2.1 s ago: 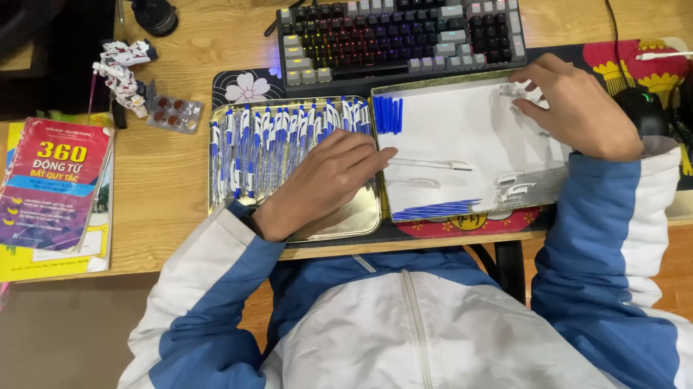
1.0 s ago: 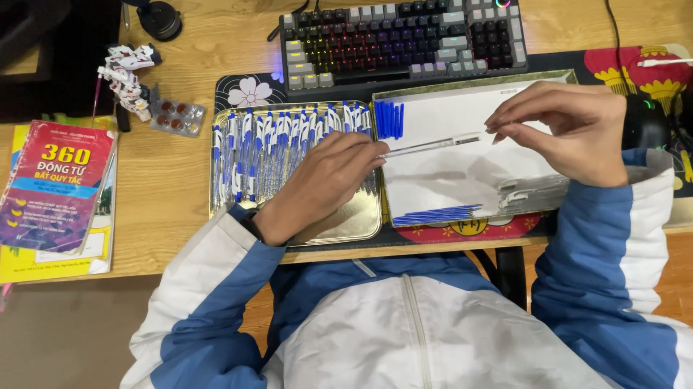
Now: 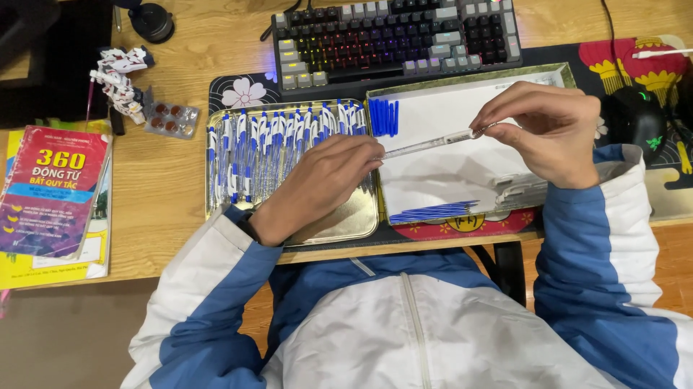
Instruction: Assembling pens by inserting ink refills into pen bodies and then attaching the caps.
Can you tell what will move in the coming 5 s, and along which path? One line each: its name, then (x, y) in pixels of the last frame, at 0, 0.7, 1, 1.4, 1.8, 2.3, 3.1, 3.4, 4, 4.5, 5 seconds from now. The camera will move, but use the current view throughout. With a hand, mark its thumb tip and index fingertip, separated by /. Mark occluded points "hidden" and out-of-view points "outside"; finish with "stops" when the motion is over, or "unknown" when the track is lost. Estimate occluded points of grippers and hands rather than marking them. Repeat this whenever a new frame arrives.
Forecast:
thin blue ink refill: hidden hidden hidden (439, 207) (555, 150) (552, 116) (528, 127) (414, 149) hidden hidden hidden
right hand: (480, 128)/(483, 122) (452, 200)/(429, 158) (441, 214)/(436, 211) (442, 213)/(437, 210) (520, 167)/(513, 155) (521, 130)/(512, 122) (498, 134)/(495, 127) (438, 171)/(420, 122) (424, 189)/(401, 141) (424, 165)/(398, 118) (417, 159)/(396, 125)

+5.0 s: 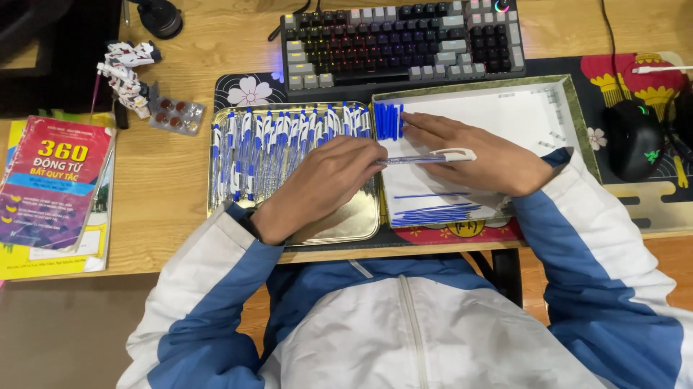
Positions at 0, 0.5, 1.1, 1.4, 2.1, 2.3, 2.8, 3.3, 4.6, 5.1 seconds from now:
clear pen barrel with white clip: (427, 159) (427, 160) (427, 162) (426, 162) (422, 142) (420, 140) (416, 133) (417, 134) (413, 134) (415, 141)
blue pen plunger cap: (401, 121) (399, 121) (422, 149) (427, 155) (484, 121) (491, 120) (504, 113) (484, 124) (482, 118) (482, 131)
left hand: (382, 169)/(386, 158) (383, 170)/(387, 159) (382, 170)/(388, 159) (382, 170)/(386, 159) (376, 159)/(374, 153) stops
right hand: (421, 164)/(401, 130) (422, 168)/(401, 136) (435, 157)/(425, 145) (430, 171)/(430, 150) (464, 130)/(466, 116) (469, 123)/(473, 115) (481, 117)/(487, 113) (473, 125)/(488, 83) (457, 128)/(459, 117) (528, 146)/(440, 125)

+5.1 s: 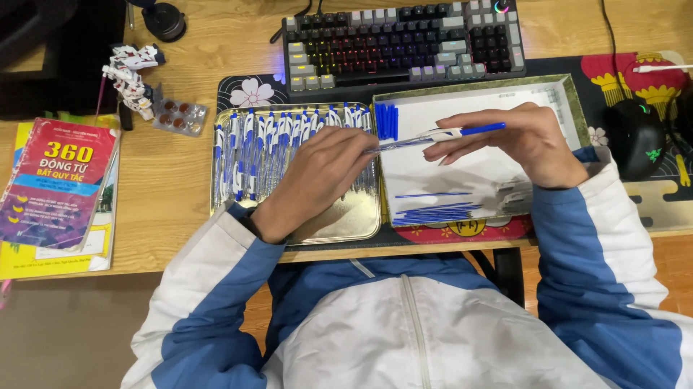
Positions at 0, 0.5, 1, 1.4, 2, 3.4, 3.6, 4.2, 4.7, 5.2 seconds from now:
clear pen barrel with white clip: (415, 140) (415, 148) (416, 166) (412, 155) (416, 163) (534, 183) (532, 181) (430, 145) (434, 157) (433, 148)
blue pen plunger cap: (481, 130) (450, 142) (447, 172) (441, 155) (454, 167) hidden hidden hidden hidden hidden
left hand: (374, 155)/(374, 148) (374, 157)/(372, 150) (372, 159)/(373, 155) (370, 155)/(363, 159) (374, 159)/(363, 162) (316, 149)/(316, 145) (337, 146)/(334, 149) (398, 160)/(402, 137) (399, 168)/(405, 154) (397, 166)/(400, 153)
right hand: (525, 143)/(439, 124) (459, 148)/(442, 137) (453, 187)/(418, 166) (452, 169)/(423, 156) (436, 183)/(423, 161) (525, 188)/(523, 183) (521, 188)/(521, 189) (437, 155)/(436, 141) (451, 171)/(444, 142) (515, 109)/(512, 96)

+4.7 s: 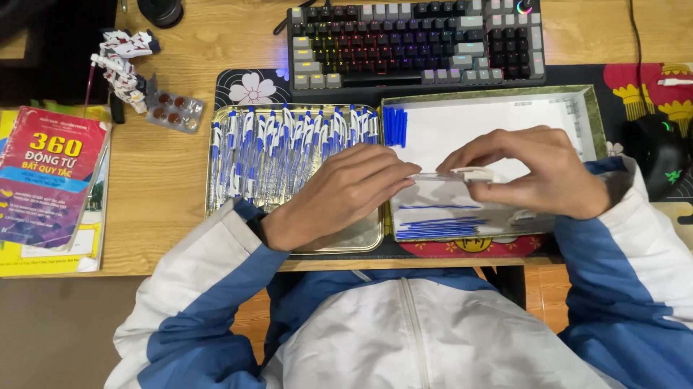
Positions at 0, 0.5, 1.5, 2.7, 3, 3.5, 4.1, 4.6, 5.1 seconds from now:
clear pen barrel with white clip: (446, 175) (445, 166) (439, 163) (440, 165) (441, 167) (442, 167) (441, 165) (439, 162) (441, 159)
small metal spring: hidden hidden hidden hidden hidden hidden (515, 102) (502, 130) (493, 151)
left hand: (407, 184)/(415, 170) (405, 181)/(409, 168) (401, 175)/(400, 166) (400, 175)/(399, 165) (400, 177)/(401, 167) (402, 178)/(401, 169) (402, 177)/(400, 168) (401, 177)/(401, 165) (401, 177)/(403, 160)
right hand: (463, 190)/(457, 159) (532, 119)/(529, 104) (562, 115)/(564, 98) (541, 111)/(527, 92) (525, 120)/(516, 102) (527, 114)/(510, 105) (529, 116)/(515, 96) (508, 129)/(508, 127) (499, 152)/(501, 146)

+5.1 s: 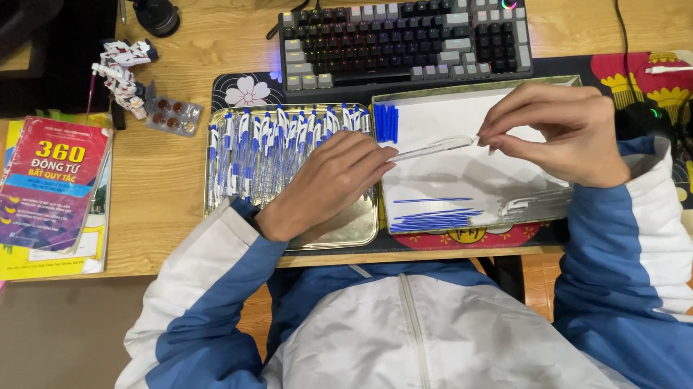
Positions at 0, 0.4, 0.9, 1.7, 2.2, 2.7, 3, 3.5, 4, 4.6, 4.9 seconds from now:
thin blue ink refill: (432, 200) (432, 200) (458, 189) (516, 165) (551, 112) (479, 134) (418, 150) hidden hidden hidden hidden
blue pen plunger cap: hidden hidden hidden hidden hidden hidden (397, 121) (411, 126) (431, 140) (452, 154) (468, 142)
right hand: (484, 140)/(485, 135) (470, 170)/(451, 132) (451, 219)/(451, 216) (492, 185)/(478, 180) (494, 130)/(497, 125) (452, 190)/(430, 126) (429, 205)/(399, 147) (427, 201)/(402, 147) (440, 161)/(443, 159) (453, 162)/(467, 161) (452, 157)/(444, 135)

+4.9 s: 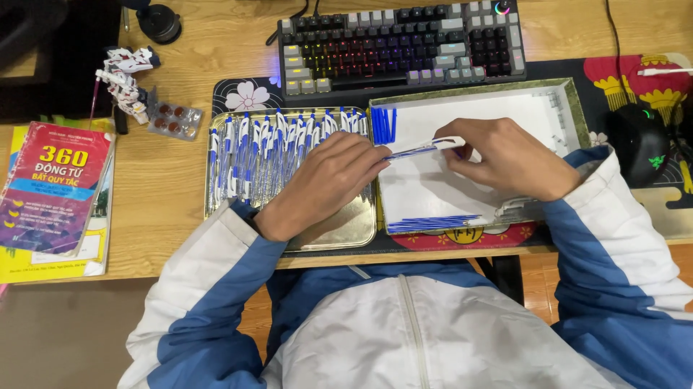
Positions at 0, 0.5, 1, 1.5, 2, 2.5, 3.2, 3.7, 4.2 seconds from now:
clear pen barrel with white clip: (420, 149) (405, 124) (414, 134) (413, 135) (407, 138) (412, 148) (413, 166) (410, 167) (416, 161)
blue pen plunger cap: (462, 144) (497, 116) (479, 127) (480, 125) (460, 136) (456, 148) (444, 177) (434, 175) (446, 165)
left hand: (387, 166)/(387, 156) (374, 148)/(374, 135) (378, 152)/(376, 141) (378, 152)/(376, 141) (374, 147)/(370, 140) (377, 155)/(375, 146) (377, 158)/(377, 150) (373, 157)/(376, 152) (378, 161)/(379, 149)
right hand: (447, 159)/(439, 138) (482, 119)/(477, 106) (462, 134)/(459, 120) (465, 132)/(463, 118) (451, 142)/(446, 134) (451, 165)/(438, 119) (464, 189)/(440, 168) (453, 188)/(442, 173) (439, 183)/(421, 160)

